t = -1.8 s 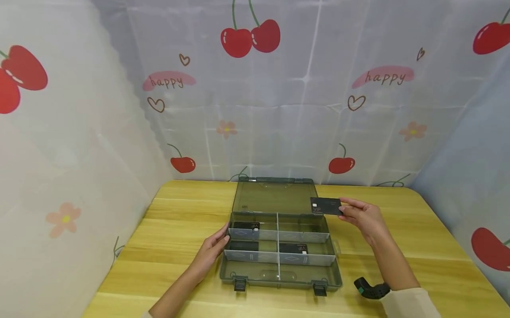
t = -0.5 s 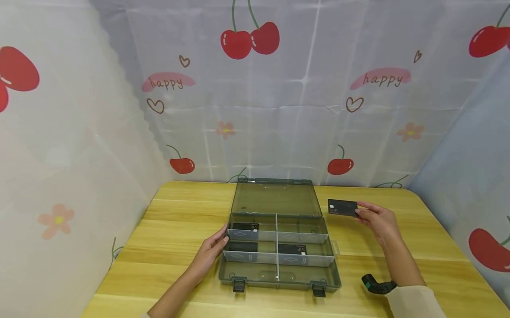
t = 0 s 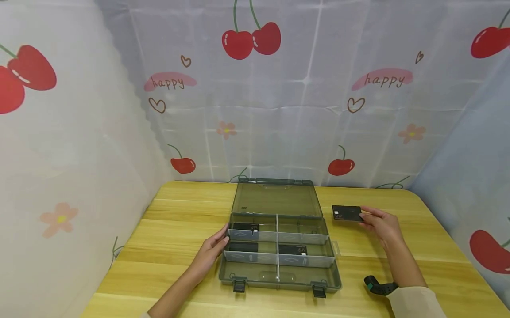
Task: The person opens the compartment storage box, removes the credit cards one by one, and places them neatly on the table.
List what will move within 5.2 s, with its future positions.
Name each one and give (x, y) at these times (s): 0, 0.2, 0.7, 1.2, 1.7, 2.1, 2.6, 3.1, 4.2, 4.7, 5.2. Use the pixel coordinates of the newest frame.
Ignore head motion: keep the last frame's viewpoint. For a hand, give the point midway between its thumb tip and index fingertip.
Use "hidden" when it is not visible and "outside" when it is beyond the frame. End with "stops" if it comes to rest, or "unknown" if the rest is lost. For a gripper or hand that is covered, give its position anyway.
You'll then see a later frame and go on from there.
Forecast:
right hand: (364, 211) (365, 213) (364, 214) (365, 215) (368, 215) (368, 215) (368, 215) (370, 212) (349, 198) (338, 209) (329, 223)

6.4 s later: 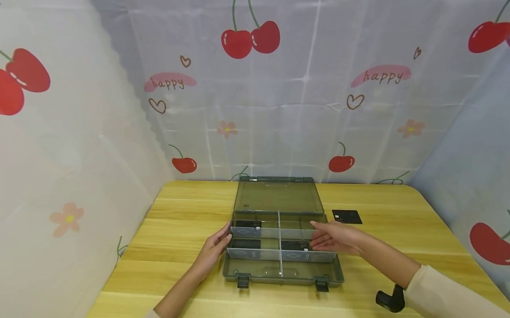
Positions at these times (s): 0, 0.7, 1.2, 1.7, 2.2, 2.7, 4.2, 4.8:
right hand: (314, 230) (312, 232) (314, 232) (313, 233) (310, 236) (309, 236) (305, 235) (304, 235)

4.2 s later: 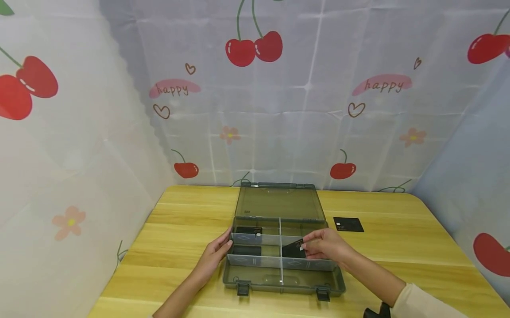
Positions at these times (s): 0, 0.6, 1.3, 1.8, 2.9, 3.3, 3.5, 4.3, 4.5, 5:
black credit card: (295, 250) (295, 250) (300, 247) (305, 244) (320, 233) (327, 229) (331, 228) (343, 223) (348, 222) (354, 220)
right hand: (306, 242) (306, 242) (312, 239) (319, 236) (335, 226) (342, 223) (346, 221) (358, 218) (361, 216) (367, 214)

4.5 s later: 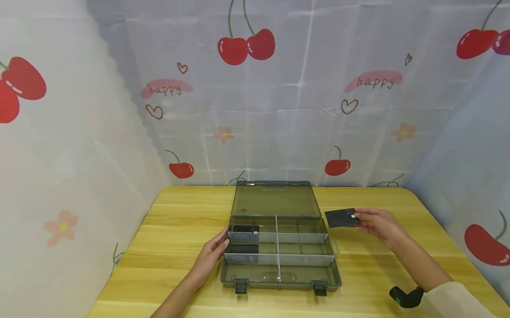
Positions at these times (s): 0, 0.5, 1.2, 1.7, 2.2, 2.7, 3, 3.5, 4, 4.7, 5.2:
black credit card: (343, 218) (349, 216) (358, 212) (363, 212) (367, 212) (372, 215) (373, 216) (374, 217) (371, 218) stops
right hand: (355, 212) (362, 210) (372, 207) (377, 207) (381, 208) (386, 210) (387, 212) (387, 213) (386, 215) stops

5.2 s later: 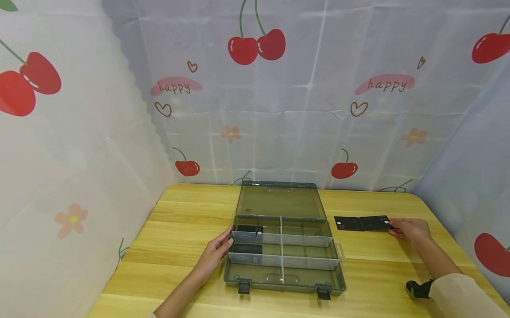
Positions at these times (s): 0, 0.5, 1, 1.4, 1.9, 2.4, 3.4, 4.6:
right hand: (390, 223) (394, 223) (396, 222) (396, 222) (396, 222) (390, 211) (348, 216) (300, 227)

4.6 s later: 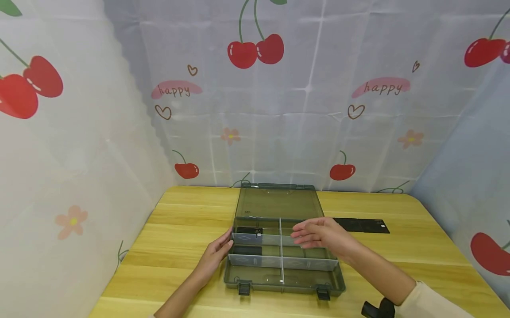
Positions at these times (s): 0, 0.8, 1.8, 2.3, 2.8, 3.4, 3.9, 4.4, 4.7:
right hand: (299, 228) (277, 233) (270, 233) (268, 235) (265, 237) (264, 235) (262, 240) (261, 240) (258, 240)

